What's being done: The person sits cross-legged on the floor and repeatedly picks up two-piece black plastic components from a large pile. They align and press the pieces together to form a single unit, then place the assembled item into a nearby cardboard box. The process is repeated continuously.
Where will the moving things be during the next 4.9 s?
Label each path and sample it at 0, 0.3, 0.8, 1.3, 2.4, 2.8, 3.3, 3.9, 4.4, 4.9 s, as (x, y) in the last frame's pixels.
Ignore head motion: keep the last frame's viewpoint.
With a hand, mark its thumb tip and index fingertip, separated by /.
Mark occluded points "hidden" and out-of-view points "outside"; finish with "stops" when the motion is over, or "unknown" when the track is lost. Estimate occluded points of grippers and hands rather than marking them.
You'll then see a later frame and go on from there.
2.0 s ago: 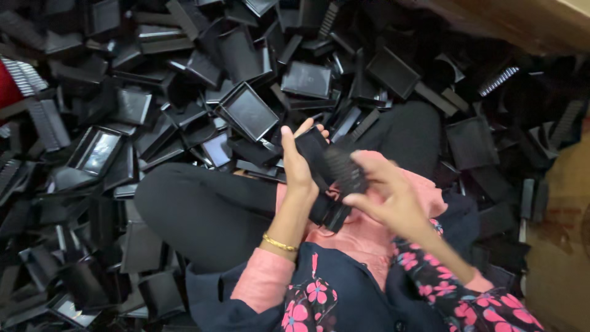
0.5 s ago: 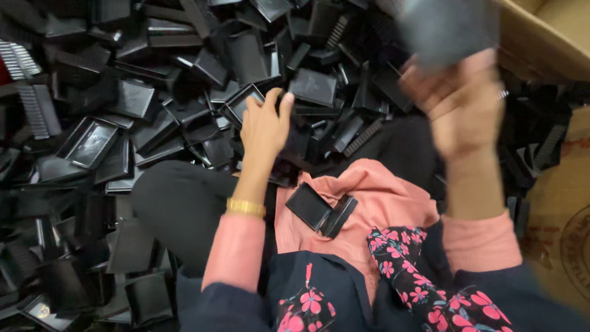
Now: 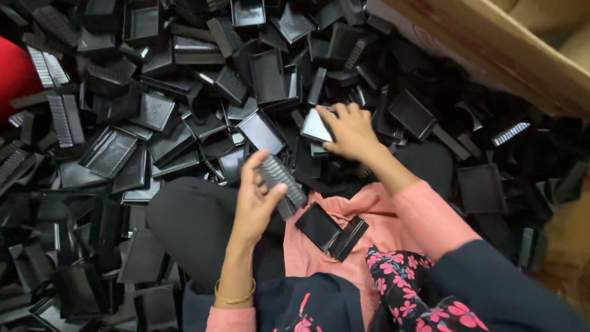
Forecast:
black plastic tray: (319, 125) (359, 167) (333, 229) (375, 184) (305, 210) hidden hidden hidden hidden hidden
ribbed black plastic cover: (281, 184) (323, 177) (323, 177) (356, 180) (302, 220) hidden hidden hidden hidden hidden
ribbed black plastic cover: hidden hidden hidden hidden hidden hidden (312, 194) (318, 193) (309, 207) hidden
black plastic tray: hidden hidden hidden hidden hidden hidden (348, 170) (330, 194) (306, 218) hidden
left hand: (295, 174)/(275, 142) (313, 196)/(299, 149) (304, 181)/(308, 157) (329, 162)/(332, 142) (291, 176)/(277, 191) (276, 195)/(264, 174) (283, 179)/(292, 164) (298, 177)/(315, 161) (279, 166)/(283, 177) (295, 171)/(290, 137)
right hand: (330, 146)/(324, 107) (353, 194)/(346, 137) (349, 246)/(340, 190) (386, 190)/(356, 169) (318, 233)/(317, 215) (405, 74)/(397, 79) (345, 192)/(347, 157) (323, 219)/(336, 181) (323, 225)/(329, 205) (382, 171)/(376, 153)

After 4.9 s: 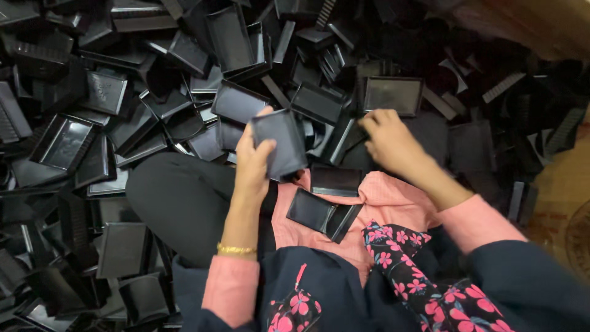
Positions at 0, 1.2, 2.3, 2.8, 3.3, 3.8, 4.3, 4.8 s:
black plastic tray: (279, 143) (309, 161) outside hidden hidden hidden hidden hidden
ribbed black plastic cover: hidden (315, 159) outside hidden hidden hidden hidden hidden
black plastic tray: hidden hidden hidden (252, 100) (226, 150) (280, 175) (311, 174) (303, 165)
ribbed black plastic cover: hidden hidden hidden hidden hidden (346, 138) (322, 143) (310, 154)
left hand: (277, 145)/(268, 108) (298, 149)/(303, 126) (280, 107)/(283, 110) (253, 103)/(235, 80) (198, 123)/(224, 113) (234, 154)/(265, 143) (286, 147)/(302, 134) (279, 142)/(294, 123)
right hand: (370, 136)/(362, 117) (321, 185)/(322, 152) (418, 36)/(394, 27) (304, 114)/(289, 79) (307, 116)/(325, 59) (357, 140)/(358, 117) (336, 161)/(335, 132) (315, 182)/(319, 144)

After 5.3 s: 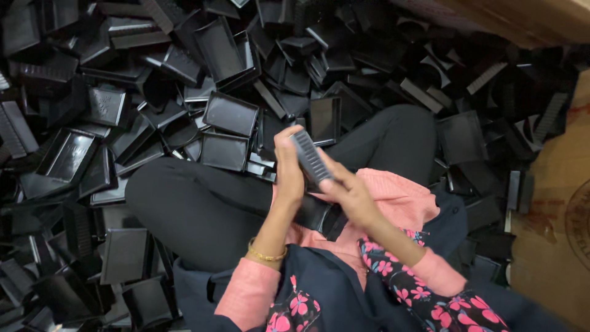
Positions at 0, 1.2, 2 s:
black plastic tray: hidden (290, 161) (300, 152)
ribbed black plastic cover: hidden (321, 143) (308, 151)
left hand: (276, 137)/(288, 124) (255, 138)/(288, 125) (271, 125)/(298, 110)
right hand: (321, 184)/(317, 152) (318, 177)/(320, 138) (309, 183)/(318, 142)

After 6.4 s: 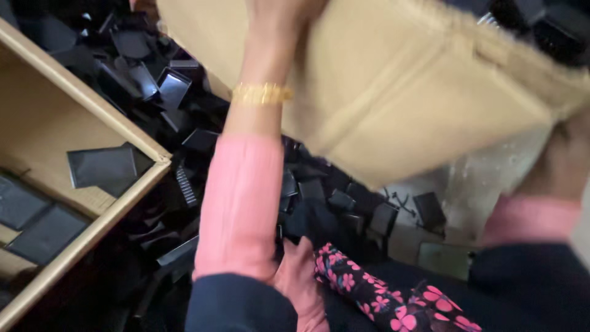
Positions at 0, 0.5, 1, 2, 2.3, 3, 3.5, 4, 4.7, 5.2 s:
large cardboard box with printed logo: hidden hidden (402, 95) outside stops

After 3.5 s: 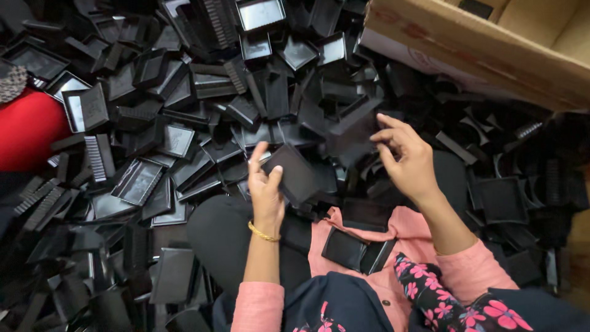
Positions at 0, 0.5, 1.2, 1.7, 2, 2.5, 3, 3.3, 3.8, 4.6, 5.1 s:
black plastic tray: (293, 174) (275, 182) (293, 189) (310, 196) (303, 200) hidden hidden hidden hidden hidden hidden
black plastic case half: (355, 132) (350, 126) (350, 126) (350, 126) (350, 126) (350, 126) (350, 126) (350, 126) (350, 126) (343, 131) (330, 185)
ribbed black plastic cover: hidden (326, 142) (303, 187) (312, 192) (305, 193) hidden hidden hidden hidden hidden hidden
black plastic tray: hidden hidden hidden (281, 162) (281, 162) (313, 172) (312, 197) (320, 202) (330, 214) hidden hidden
ribbed black plastic cover: hidden (390, 179) (390, 179) (390, 179) (390, 179) (385, 181) (380, 184) (331, 184) (334, 206) hidden hidden
left hand: (281, 165)/(265, 142) (244, 171)/(254, 153) (263, 170)/(281, 152) (290, 165)/(295, 174) (276, 156)/(274, 172) (298, 157)/(292, 153) (295, 187)/(298, 167) (293, 178)/(307, 163) (324, 191)/(312, 195) (255, 129)/(235, 98) (291, 181)/(291, 156)
right hand: (380, 147)/(375, 135) (319, 170)/(330, 145) (301, 199)/(309, 157) (313, 187)/(303, 186) (313, 203)/(323, 190) (372, 181)/(392, 134) (391, 194)/(392, 178) (331, 208)/(337, 180) (348, 212)/(331, 204) (326, 156)/(329, 116) (347, 191)/(337, 163)

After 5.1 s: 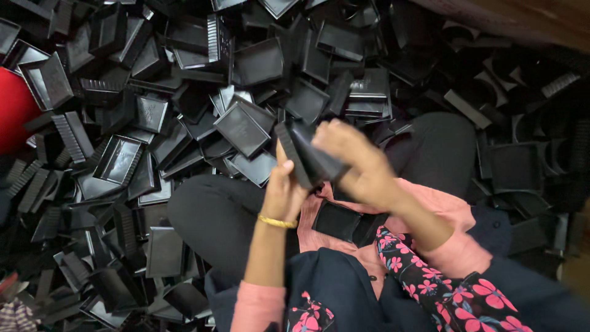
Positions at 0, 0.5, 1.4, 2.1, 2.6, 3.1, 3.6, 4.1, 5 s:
black plastic case half: (321, 157) (330, 165) (367, 54) hidden hidden hidden hidden hidden hidden
ribbed black plastic cover: (293, 155) (306, 174) (364, 50) hidden hidden hidden hidden hidden hidden
ribbed black plastic cover: hidden hidden hidden (311, 158) (302, 160) (312, 163) (315, 180) hidden hidden
black plastic tray: hidden hidden hidden (368, 94) (317, 155) (322, 163) (316, 171) hidden hidden
ribbed black plastic cover: (257, 63) (257, 63) (257, 63) (257, 63) (257, 63) (257, 63) (257, 63) (257, 63) (325, 170)
black plastic tray: hidden hidden hidden hidden (359, 101) (359, 101) (359, 101) (359, 101) (351, 156)
left hand: (282, 151)/(282, 122) (283, 161)/(303, 145) (298, 101)/(306, 97) (288, 150)/(288, 125) (277, 143)/(294, 119) (291, 145)/(308, 123) (295, 136)/(288, 155) (311, 83)/(299, 75) (306, 147)/(324, 129)
right hand: (341, 161)/(329, 131) (327, 187)/(336, 145) (380, 101)/(391, 81) (369, 118)/(377, 88) (313, 181)/(329, 128) (321, 187)/(331, 136) (329, 190)/(319, 178) (400, 35)/(392, 29) (340, 189)/(355, 145)

